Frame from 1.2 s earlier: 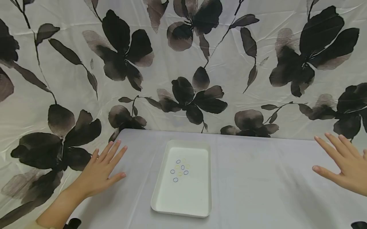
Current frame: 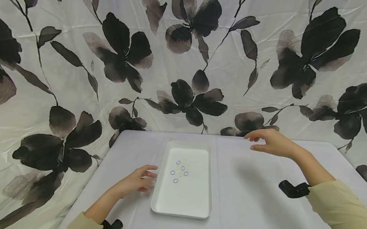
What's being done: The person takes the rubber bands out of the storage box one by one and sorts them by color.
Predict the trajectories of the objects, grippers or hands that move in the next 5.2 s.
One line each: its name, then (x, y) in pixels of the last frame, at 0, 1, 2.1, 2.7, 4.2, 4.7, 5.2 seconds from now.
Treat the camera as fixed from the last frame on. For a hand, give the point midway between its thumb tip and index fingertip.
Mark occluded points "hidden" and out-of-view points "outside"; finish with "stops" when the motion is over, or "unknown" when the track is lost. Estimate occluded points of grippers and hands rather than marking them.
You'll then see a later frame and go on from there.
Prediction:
yellow rubber band: (188, 168) (188, 168) (187, 169) (188, 167) (216, 156) (226, 160) (228, 164)
right hand: (241, 143) (192, 152) (183, 168) (186, 164) (211, 154) (221, 159) (223, 162)

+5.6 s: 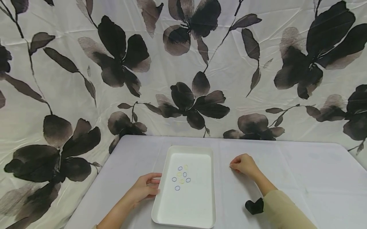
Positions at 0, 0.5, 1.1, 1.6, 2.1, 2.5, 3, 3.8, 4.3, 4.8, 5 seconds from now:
blue rubber band: (188, 180) (188, 180) (188, 180) (188, 180) (188, 180) (188, 180) (187, 180) (188, 180) (188, 175) (190, 170) (192, 168)
right hand: (224, 165) (223, 160) (210, 155) (198, 156) (186, 164) (184, 172) (183, 178) (184, 180) (184, 172) (186, 169) (188, 167)

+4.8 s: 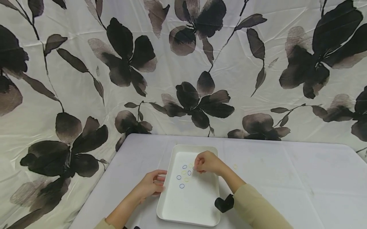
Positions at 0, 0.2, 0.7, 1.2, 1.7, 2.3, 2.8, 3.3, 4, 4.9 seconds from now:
blue rubber band: (194, 169) (197, 166) (206, 163) (220, 163) (230, 167) (235, 174) (236, 175) stops
right hand: (190, 167) (192, 165) (201, 162) (215, 161) (224, 166) (229, 173) (230, 174) (230, 174) (226, 163) (197, 164)

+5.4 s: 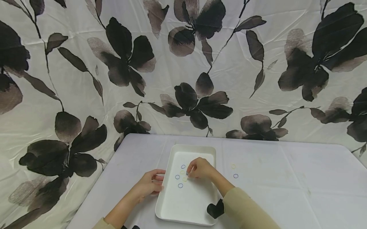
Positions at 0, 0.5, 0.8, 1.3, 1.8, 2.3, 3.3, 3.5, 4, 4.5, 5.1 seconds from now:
yellow rubber band: (185, 179) (184, 179) (185, 180) (183, 180) (184, 178) (190, 174) (206, 166) (212, 167) (226, 169) (235, 168) (240, 164)
right hand: (184, 173) (180, 178) (180, 178) (180, 178) (180, 175) (185, 171) (202, 164) (207, 164) (220, 166) (229, 166) (235, 163)

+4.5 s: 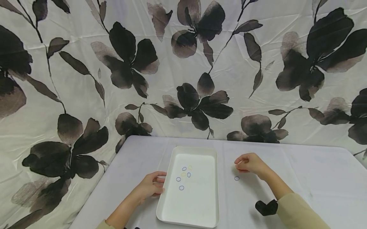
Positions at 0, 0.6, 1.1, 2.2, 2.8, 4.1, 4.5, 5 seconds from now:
yellow rubber band: (235, 166) (240, 163) stops
right hand: (229, 164) (235, 163) (236, 163) (229, 156) (209, 156) (184, 177) (181, 181) (181, 183)

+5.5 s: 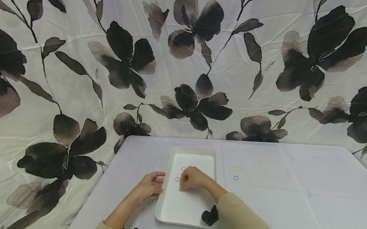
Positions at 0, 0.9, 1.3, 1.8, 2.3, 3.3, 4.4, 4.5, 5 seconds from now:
blue rubber band: (181, 188) (190, 177) (196, 173) (201, 170) (212, 165) (234, 165) (242, 178) stops
right hand: (177, 186) (186, 175) (190, 172) (197, 168) (207, 164) (228, 163) (236, 176) stops

